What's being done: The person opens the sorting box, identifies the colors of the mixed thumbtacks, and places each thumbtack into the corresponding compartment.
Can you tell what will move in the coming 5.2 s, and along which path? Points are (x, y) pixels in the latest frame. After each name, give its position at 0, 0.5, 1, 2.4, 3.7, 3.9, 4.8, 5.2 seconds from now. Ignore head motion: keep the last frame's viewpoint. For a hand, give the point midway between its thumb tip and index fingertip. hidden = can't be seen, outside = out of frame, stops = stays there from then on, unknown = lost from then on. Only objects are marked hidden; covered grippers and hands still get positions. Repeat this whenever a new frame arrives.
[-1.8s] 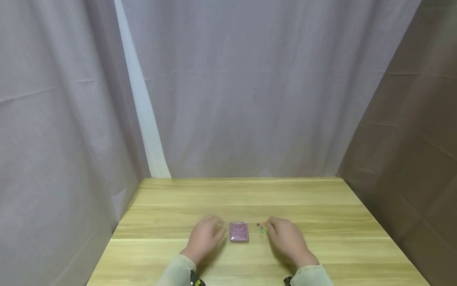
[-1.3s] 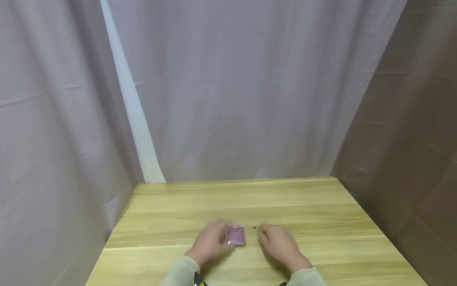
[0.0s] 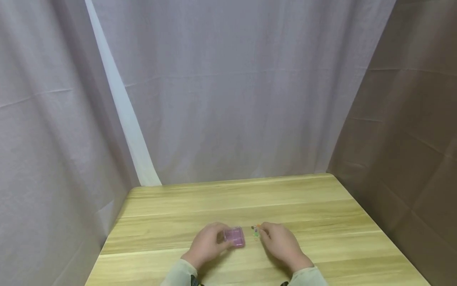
left hand: (240, 235) (241, 233) (239, 228) (235, 219) (222, 230) (223, 229) stops
right hand: (266, 230) (255, 240) (252, 243) (251, 243) (274, 227) (273, 227) (271, 233) (273, 233)

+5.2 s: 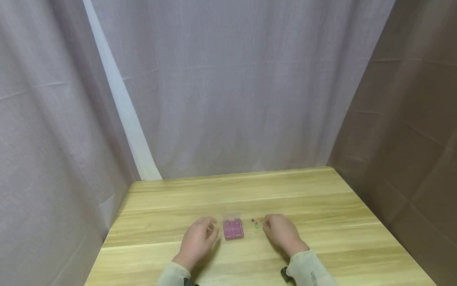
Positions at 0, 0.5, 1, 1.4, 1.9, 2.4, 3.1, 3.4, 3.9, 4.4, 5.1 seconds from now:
yellow thumbtack: (264, 226) hidden hidden hidden hidden (238, 233) stops
red thumbtack: (261, 221) hidden hidden hidden hidden hidden hidden hidden (262, 222) (262, 222) (249, 222)
right hand: (272, 226) (262, 226) (248, 227) (244, 230) (244, 230) (255, 224) unknown

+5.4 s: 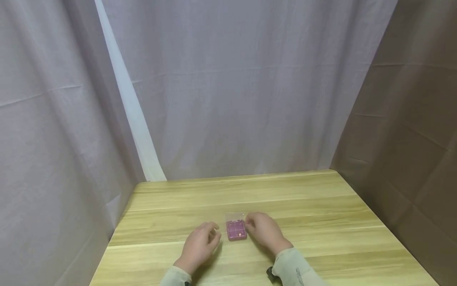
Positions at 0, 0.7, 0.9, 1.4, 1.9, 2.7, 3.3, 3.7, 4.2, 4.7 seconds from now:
green thumbtack: (259, 228) (259, 228) (259, 228) (259, 228) (259, 228) (259, 228) (260, 227) (259, 225) (258, 221) (251, 220)
right hand: (253, 225) (247, 224) (247, 224) (247, 225) (256, 224) (268, 224) (267, 226) unknown

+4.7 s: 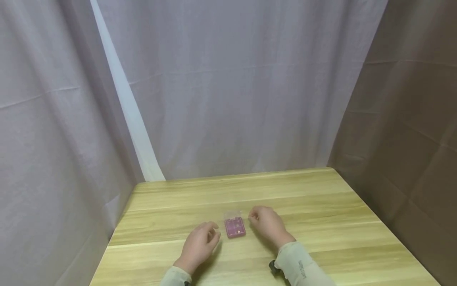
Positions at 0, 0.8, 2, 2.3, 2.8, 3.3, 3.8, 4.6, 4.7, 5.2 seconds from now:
green thumbtack: (249, 218) (238, 220) stops
white thumbtack: (257, 230) (257, 230) (257, 230) (257, 230) (255, 230) (255, 229) (239, 227) (230, 228) stops
right hand: (257, 218) (246, 221) (264, 218) (267, 220) (264, 228) (265, 228) (245, 229) (237, 230) (237, 230) (255, 224)

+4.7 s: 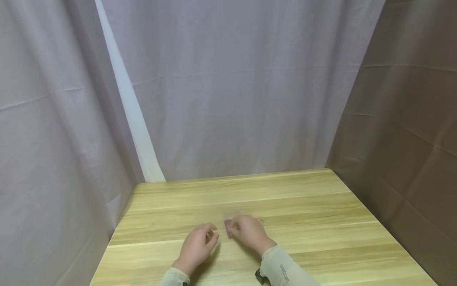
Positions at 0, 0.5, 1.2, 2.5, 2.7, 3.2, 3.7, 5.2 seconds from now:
yellow thumbtack: (261, 221) (261, 221) (261, 221) (260, 221) (253, 220) (240, 223) hidden (237, 232)
right hand: (237, 229) (255, 224) (274, 220) (268, 221) (262, 221) (249, 226) (256, 222) (270, 217)

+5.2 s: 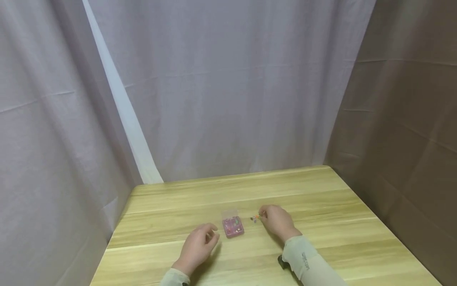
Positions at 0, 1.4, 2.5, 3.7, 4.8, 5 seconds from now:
green thumbtack: (261, 217) (242, 218) (237, 218) stops
right hand: (267, 216) (249, 217) (247, 218) unknown

